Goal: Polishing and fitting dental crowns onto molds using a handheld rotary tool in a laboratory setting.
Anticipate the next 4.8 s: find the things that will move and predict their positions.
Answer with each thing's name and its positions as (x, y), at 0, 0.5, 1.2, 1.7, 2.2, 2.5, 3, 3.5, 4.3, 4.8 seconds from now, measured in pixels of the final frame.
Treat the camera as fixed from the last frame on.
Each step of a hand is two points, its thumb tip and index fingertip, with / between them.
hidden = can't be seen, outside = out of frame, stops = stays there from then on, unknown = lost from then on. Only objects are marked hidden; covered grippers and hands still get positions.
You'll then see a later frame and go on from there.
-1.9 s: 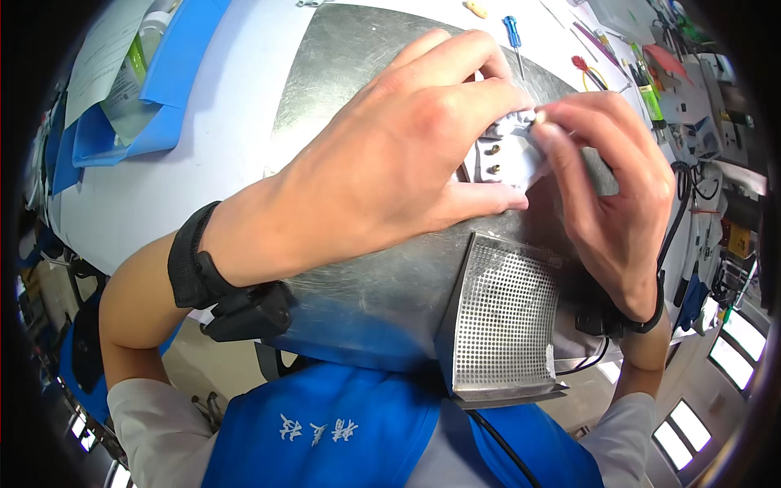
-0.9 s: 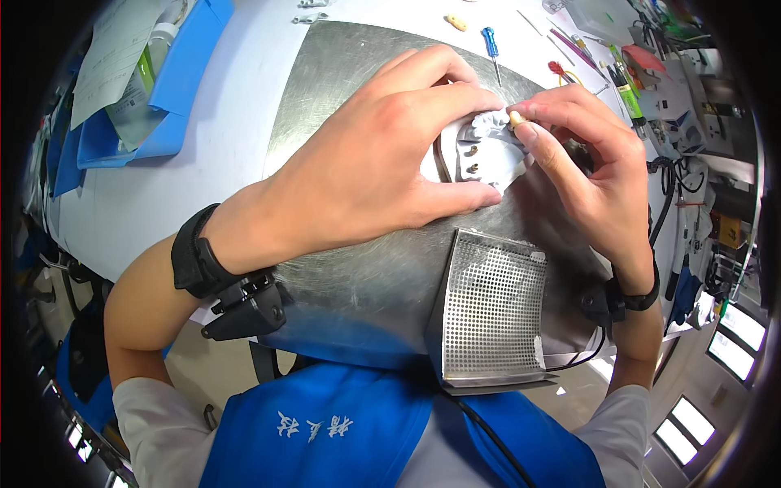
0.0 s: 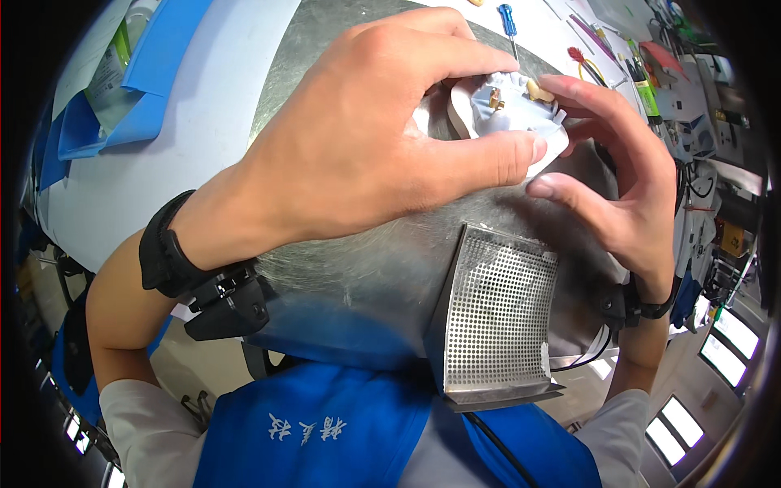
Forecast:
white dental model: (510, 116) (510, 108) (532, 108) (513, 149) (499, 154) stops
ivory dental crown: (539, 91) (545, 91) (531, 86) (554, 90) (571, 95) (563, 93) (565, 70) (558, 102) (530, 107) (531, 108)
red articulating paper: hidden hidden hidden (456, 36) (456, 36) (459, 48) (534, 60) (520, 102) (525, 111) (530, 113)
left hand: (514, 165)/(521, 87) (518, 165)/(489, 117) (537, 158)/(470, 130) (500, 186)/(517, 103) (466, 57)/(462, 24) (445, 40)/(439, 25) (529, 75)/(529, 47) (549, 99)/(519, 103) (561, 89)/(518, 107) (582, 77)/(520, 97)
right hand: (541, 164)/(547, 73) (556, 148)/(553, 80) (564, 143)/(597, 62) (550, 140)/(549, 113) (581, 110)/(575, 96) (574, 111)/(563, 95) (584, 93)/(543, 72) (567, 120)/(549, 94) (541, 126)/(538, 101) (543, 123)/(537, 112)

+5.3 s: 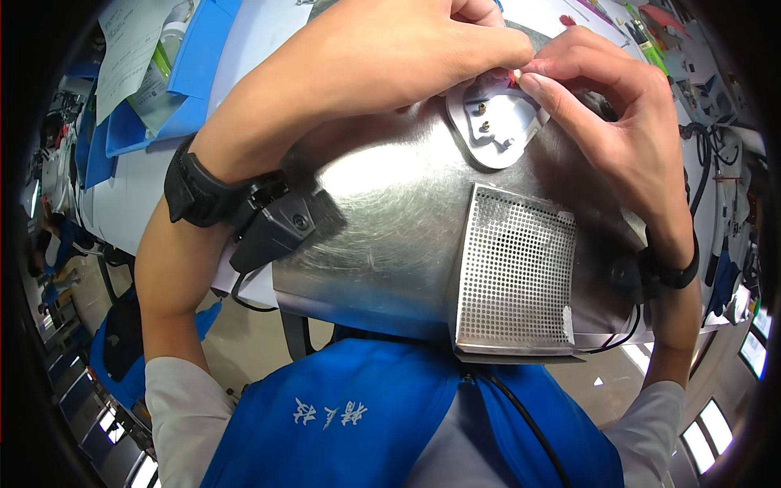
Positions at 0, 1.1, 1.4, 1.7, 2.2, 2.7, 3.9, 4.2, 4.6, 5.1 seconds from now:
white dental model: (497, 122) (497, 122) (497, 122) (497, 122) (491, 111) (494, 85) (496, 115) stops
ivory dental crown: (519, 76) (517, 74) (516, 74) (517, 73) (529, 79) (538, 67) (576, 64) (568, 62) (558, 60) (536, 84)
red articulating paper: (511, 78) (508, 77) (509, 76) (509, 75) (517, 69) (525, 50) hidden hidden hidden outside
left hand: (536, 63)/(491, 76) (540, 55)/(504, 80) (543, 54)/(511, 78) (550, 64)/(511, 81) (490, 141)/(492, 60) (500, 135)/(499, 60) outside (562, 62)/(568, 45) outside (492, 154)/(515, 59)
right hand: (532, 89)/(530, 81) (534, 89)/(534, 82) (532, 88)/(531, 79) (533, 89)/(532, 80) (534, 94)/(531, 71) (550, 64)/(537, 69) (597, 73)/(554, 61) (567, 83)/(535, 72) (561, 79)/(545, 59) (548, 97)/(546, 74)

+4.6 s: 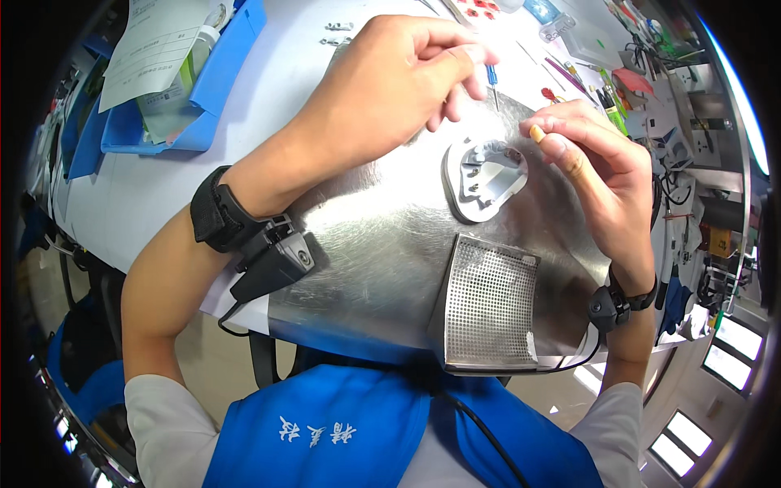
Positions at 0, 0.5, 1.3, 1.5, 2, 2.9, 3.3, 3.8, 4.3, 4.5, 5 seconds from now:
white dental model: (486, 176) (485, 178) (491, 180) (490, 180) (494, 178) (492, 144) (491, 134) (491, 174) (493, 169) (486, 157) (496, 182)
ivory dental crown: (537, 133) (513, 149) (522, 147) (522, 147) (528, 152) (518, 128) (516, 129) (517, 184) (509, 192) (511, 191) (516, 189)
ivory dental crown: (460, 52) (460, 52) (460, 52) (460, 52) (460, 52) (460, 52) (460, 52) (460, 52) (467, 46) (517, 111) (522, 111)
left hand: (488, 70)/(491, 68) (470, 206)/(501, 128) (474, 204)/(478, 140) (478, 206)/(480, 141) (479, 199)/(486, 141) (489, 185)/(509, 120) (488, 175)/(495, 123) (455, 160)/(507, 135) (479, 155)/(477, 115) (496, 177)/(485, 107) (483, 204)/(504, 120)
right hand: (537, 149)/(527, 132) (522, 160)/(523, 141) (528, 158)/(523, 146) (526, 155)/(522, 142) (536, 147)/(529, 138) (535, 182)/(523, 121) (519, 177)/(516, 126) (548, 177)/(552, 157) (478, 54)/(484, 45) (522, 124)/(524, 113) (514, 142)/(513, 131)

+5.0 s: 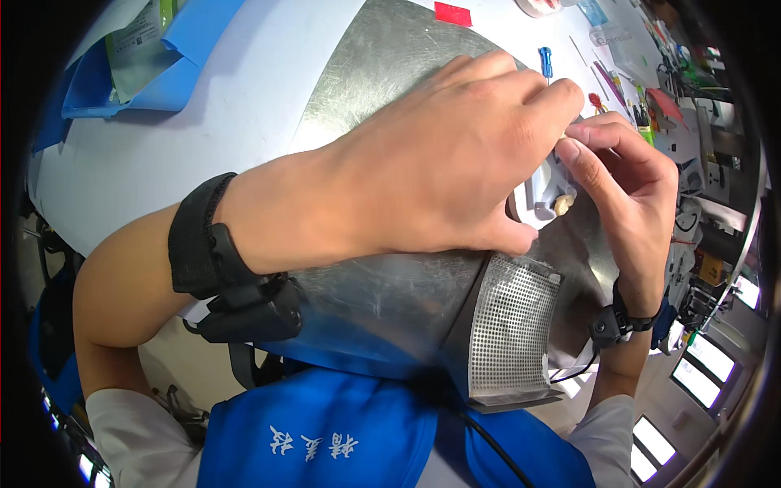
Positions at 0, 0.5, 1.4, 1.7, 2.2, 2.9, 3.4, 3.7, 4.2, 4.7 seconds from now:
white dental model: (544, 193) (554, 175) (557, 179) (560, 179) (564, 169) (514, 174) (521, 185) (524, 186) (534, 183) (541, 155)
ivory dental crown: (563, 204) (573, 200) (583, 196) (590, 189) (597, 180) (542, 196) (538, 199) (536, 199) (527, 175) hidden
ivory dental crown: (593, 122) (597, 123) (566, 133) (569, 136) (569, 131) (530, 136) (549, 147) (559, 159) (578, 183) (566, 180)
red articulating paper: (453, 15) (453, 15) (453, 15) (453, 15) (453, 15) (453, 15) (540, 50) (588, 171) (606, 158) (586, 158)
left hand: (519, 212)/(563, 124) (529, 208)/(552, 119) (528, 210)/(557, 126) (530, 209)/(561, 127) (529, 214)/(563, 128) (502, 164)/(514, 124) (524, 147)/(534, 132) (516, 140)/(534, 130) (492, 163)/(562, 155) (540, 172)/(534, 135)
right hand: (564, 148)/(564, 136) (600, 133)/(586, 108) (581, 147)/(579, 135) (597, 143)/(577, 136) (608, 144)/(584, 132) (510, 42)/(509, 29) (564, 53)/(553, 54) (596, 157)/(592, 153) (619, 154)/(613, 142) (599, 166)/(605, 149)

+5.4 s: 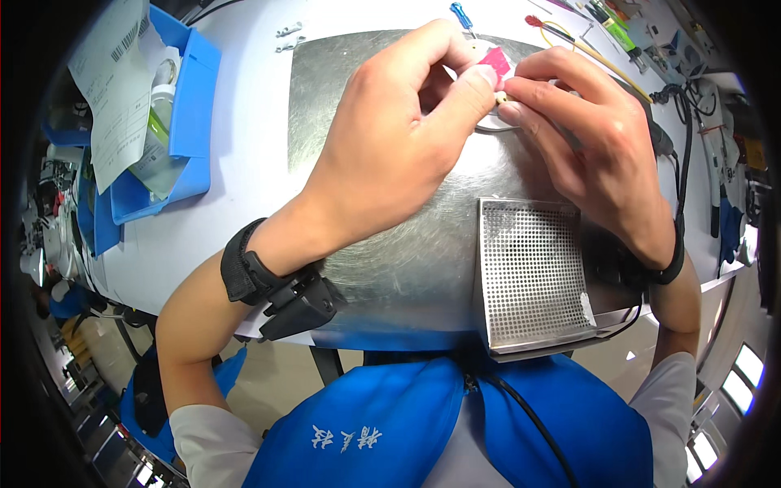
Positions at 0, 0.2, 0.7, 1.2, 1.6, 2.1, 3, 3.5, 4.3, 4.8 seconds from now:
ivory dental crown: (502, 98) (501, 98) (505, 96) (511, 80) (520, 66) (503, 57) (498, 53) (501, 55) (503, 55) (505, 60)
red articulating paper: (494, 65) (492, 62) (492, 61) (484, 68) (490, 45) (482, 44) (481, 38) (491, 39) (494, 39) (497, 55)
left hand: (486, 77)/(486, 89) (480, 75)/(483, 82) (479, 78)/(476, 90) (478, 83)/(458, 93) (487, 56)/(469, 51) (478, 65)/(458, 61) (469, 60)/(465, 49) (491, 56)/(486, 52) (493, 56)/(485, 56) (473, 49)/(479, 16)
right hand: (516, 111)/(512, 86) (513, 109)/(507, 85) (514, 105)/(515, 89) (520, 101)/(517, 85) (528, 79)/(525, 56) (508, 72)/(506, 52) (503, 72)/(502, 52) (519, 66)/(515, 55) (520, 74)/(517, 53) (517, 68)/(511, 45)

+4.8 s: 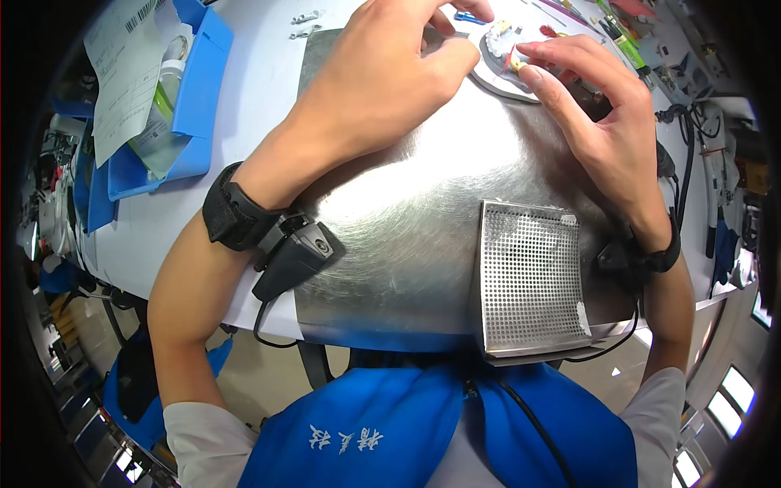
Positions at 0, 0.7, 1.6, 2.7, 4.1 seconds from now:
white dental model: (504, 67) (505, 67) (507, 92) (496, 92) (484, 81)
ivory dental crown: (502, 27) (517, 31) (529, 88) (512, 103) (517, 99)
ivory dental crown: (519, 66) (511, 65) hidden hidden (562, 178)
red articulating paper: (510, 61) (500, 50) (507, 47) (504, 21) (465, 47)
handheld rotary tool: (664, 161) (664, 161) (664, 161) (664, 161) (607, 178)
left hand: (488, 52)/(497, 21) (519, 90)/(532, 0) (489, 58)/(502, 41) (483, 20)/(494, 7) (553, 179)/(565, 173)
right hand: (529, 75)/(525, 52) (551, 45)/(533, 40) (517, 117)/(520, 57) (502, 134)/(507, 56) (557, 191)/(614, 190)

